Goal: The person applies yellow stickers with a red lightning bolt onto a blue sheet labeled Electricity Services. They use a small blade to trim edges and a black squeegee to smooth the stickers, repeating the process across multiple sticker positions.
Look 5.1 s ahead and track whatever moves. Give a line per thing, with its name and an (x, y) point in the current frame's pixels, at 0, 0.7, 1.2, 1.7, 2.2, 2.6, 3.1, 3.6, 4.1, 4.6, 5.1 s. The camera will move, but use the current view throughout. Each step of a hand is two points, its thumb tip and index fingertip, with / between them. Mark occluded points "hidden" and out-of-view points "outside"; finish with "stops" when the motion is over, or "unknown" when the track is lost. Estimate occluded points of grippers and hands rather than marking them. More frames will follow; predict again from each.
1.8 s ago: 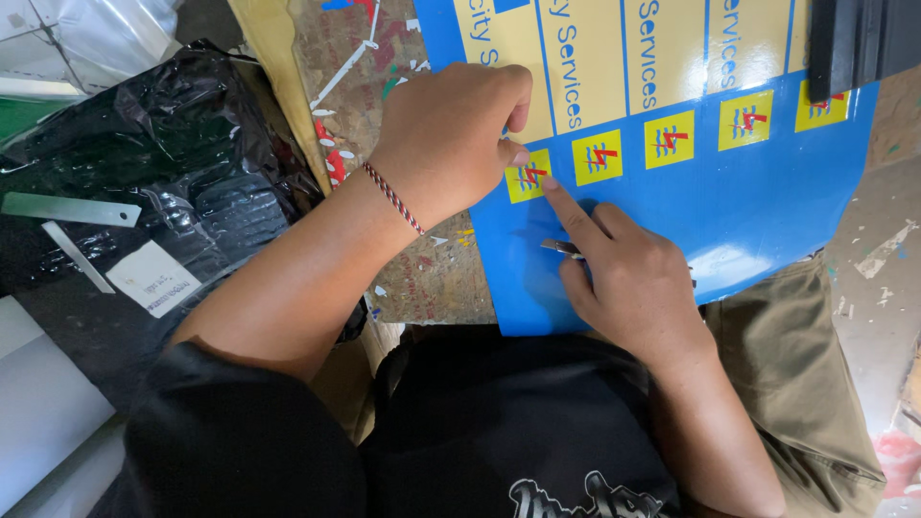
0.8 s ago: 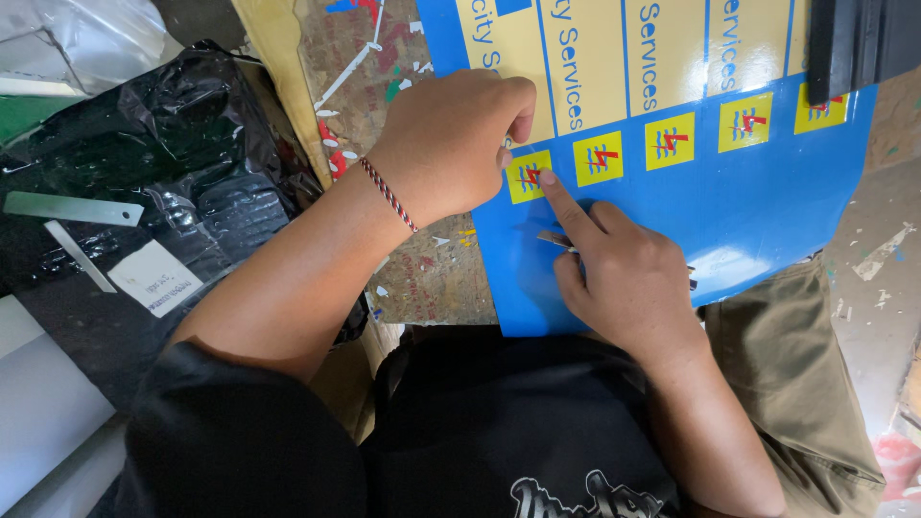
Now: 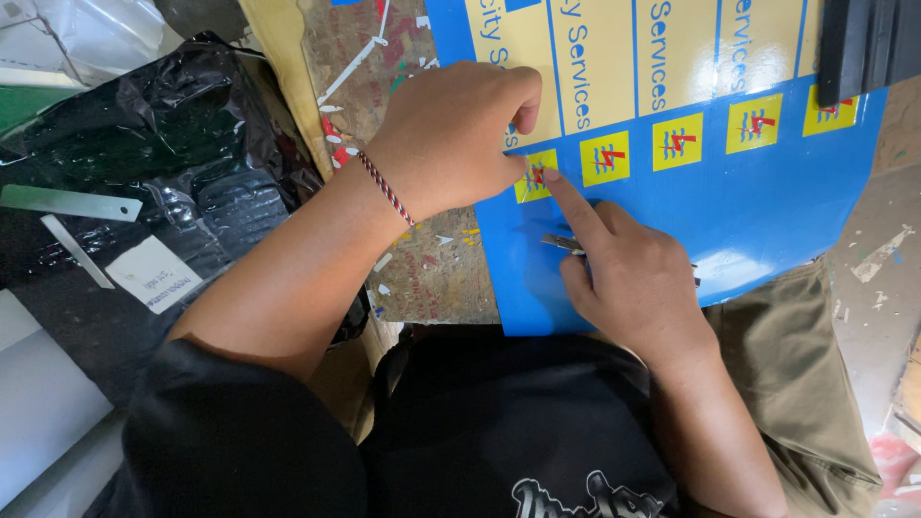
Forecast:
left hand: (510, 161)/(510, 127) (530, 174)/(515, 125) (522, 167)/(520, 122) (520, 165)/(519, 120) (511, 164)/(518, 124) (507, 164)/(515, 129) (498, 160)/(513, 131) (489, 153)/(516, 129) (485, 153)/(513, 131) (482, 155)/(513, 132) (484, 148)/(511, 132)
right hand: (577, 253)/(555, 172) (568, 244)/(535, 176) (575, 252)/(546, 178) (572, 251)/(543, 183) (570, 250)/(539, 184) (571, 249)/(540, 185) (573, 246)/(537, 176) (580, 249)/(542, 177) (581, 247)/(545, 179) (583, 250)/(550, 177) (584, 249)/(557, 173)

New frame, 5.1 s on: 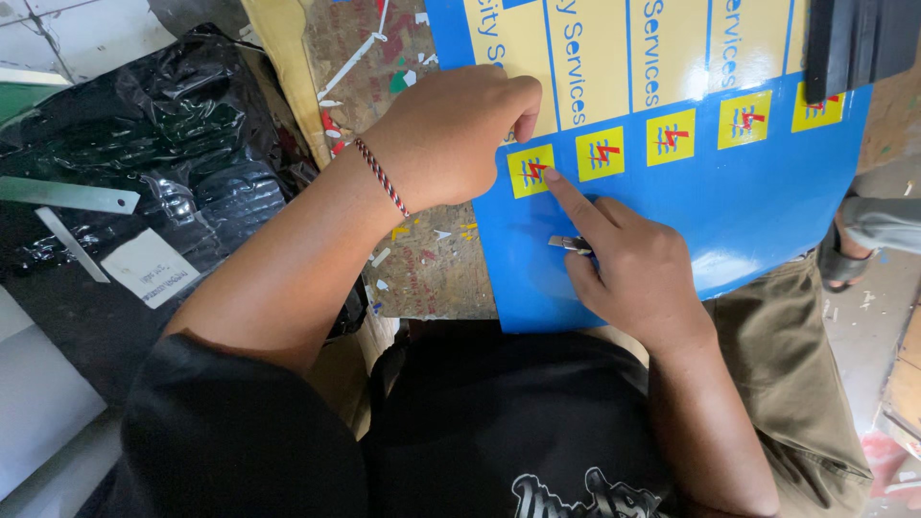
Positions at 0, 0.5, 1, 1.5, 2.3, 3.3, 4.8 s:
small craft knife: (573, 245) (574, 240) (601, 248) (537, 240) (662, 305) (701, 254) outside
left hand: (480, 147)/(508, 132) (482, 130)/(510, 116) (492, 103)/(522, 77) (490, 103)/(516, 77) (533, 154)/(568, 142) (690, 233)/(693, 223) (468, 230)/(447, 242)
right hand: (577, 249)/(552, 174) (578, 248)/(556, 166) (554, 244)/(509, 168) (554, 253)/(516, 196) (637, 294)/(636, 286) (688, 220)/(699, 216) outside

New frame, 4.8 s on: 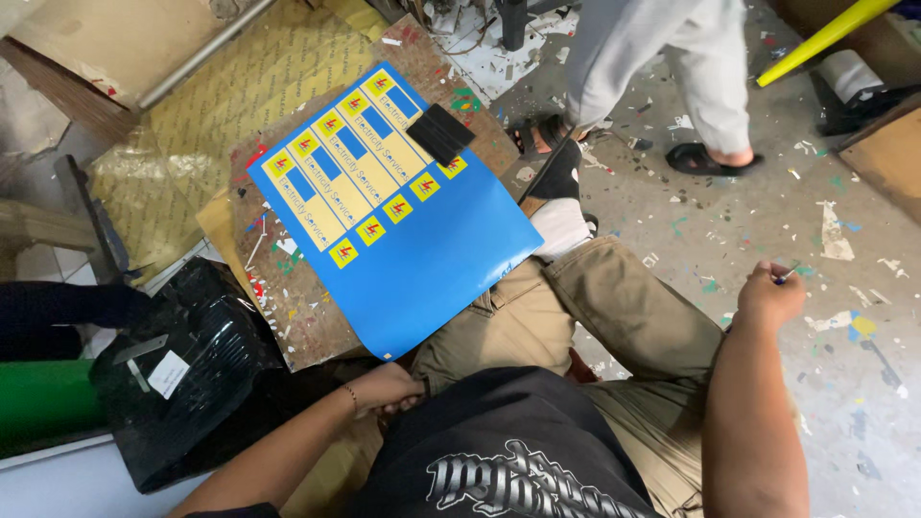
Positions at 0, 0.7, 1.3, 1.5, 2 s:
small craft knife: (781, 276) (780, 275) (754, 269) (752, 267) (747, 267)
smartphone: hidden hidden (409, 396) (418, 403) (364, 342)
left hand: (436, 391)/(422, 404) (417, 341)/(446, 366) (411, 380)/(409, 389) (425, 384)/(414, 391) (353, 357)/(367, 354)
right hand: (768, 227)/(775, 238) (757, 237)/(778, 242) (721, 239)/(735, 234) (721, 239)/(734, 232) (710, 240)/(718, 231)

